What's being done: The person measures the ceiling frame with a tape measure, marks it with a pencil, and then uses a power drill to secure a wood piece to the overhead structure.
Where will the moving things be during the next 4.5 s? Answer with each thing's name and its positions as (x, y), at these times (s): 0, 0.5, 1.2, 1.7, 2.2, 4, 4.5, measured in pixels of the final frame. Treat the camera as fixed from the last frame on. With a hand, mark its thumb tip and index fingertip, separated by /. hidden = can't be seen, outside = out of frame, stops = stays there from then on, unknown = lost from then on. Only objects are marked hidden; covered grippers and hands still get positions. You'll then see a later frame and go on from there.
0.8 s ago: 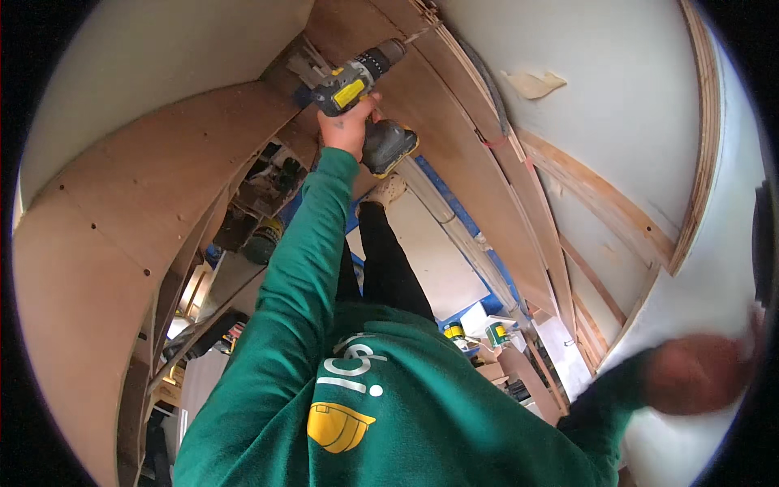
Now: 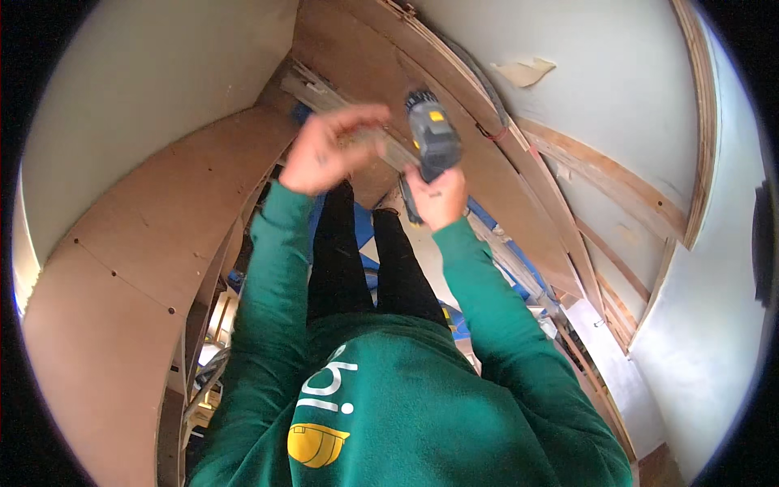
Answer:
gray and yellow cordless drill: (431, 140) (456, 245) (473, 254) (468, 259) (467, 271) (471, 262) (453, 241)
left hand: (382, 149)/(384, 114) (400, 29)/(397, 21) (397, 20)/(397, 11) (391, 15)/(393, 13) (386, 14)/(384, 11) (409, 74)/(400, 76) (400, 23)/(399, 6)
right hand: (407, 173)/(425, 150) (442, 269)/(453, 258) (457, 273)/(466, 268) (453, 276)/(461, 272) (451, 288)/(461, 281) (456, 280)/(465, 270) (435, 262)/(445, 251)

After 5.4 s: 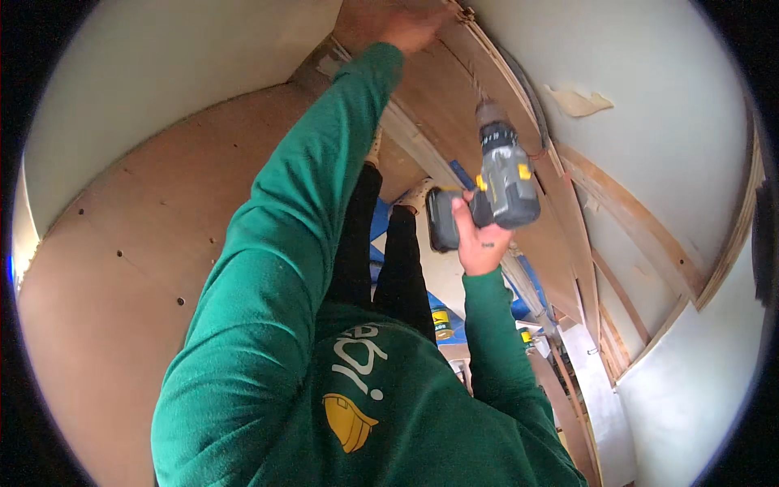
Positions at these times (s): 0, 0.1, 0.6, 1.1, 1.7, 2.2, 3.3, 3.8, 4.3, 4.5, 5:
gray and yellow cordless drill: (502, 185) (505, 171) (474, 157) (436, 124) (419, 99) (415, 97) (413, 93) (409, 93) (414, 90) (400, 140) (402, 311)
left hand: (451, 14)/(437, 34) (479, 16)/(462, 34) (458, 44)/(452, 66) (465, 95)/(449, 96) (451, 80)/(411, 78) (453, 77)/(404, 85) (441, 78)/(411, 76) (439, 78)/(410, 79) (451, 70)/(412, 73) (434, 123)/(400, 119) (395, 339)/(375, 310)
right hand: (459, 203)/(475, 194) (456, 189)/(471, 183) (439, 181)/(465, 160) (418, 149)/(454, 114) (402, 132)/(429, 101) (397, 125)/(421, 101) (420, 123)/(439, 99) (420, 122)/(434, 100) (421, 128)/(440, 94) (417, 177)/(432, 138) (427, 323)/(427, 300)

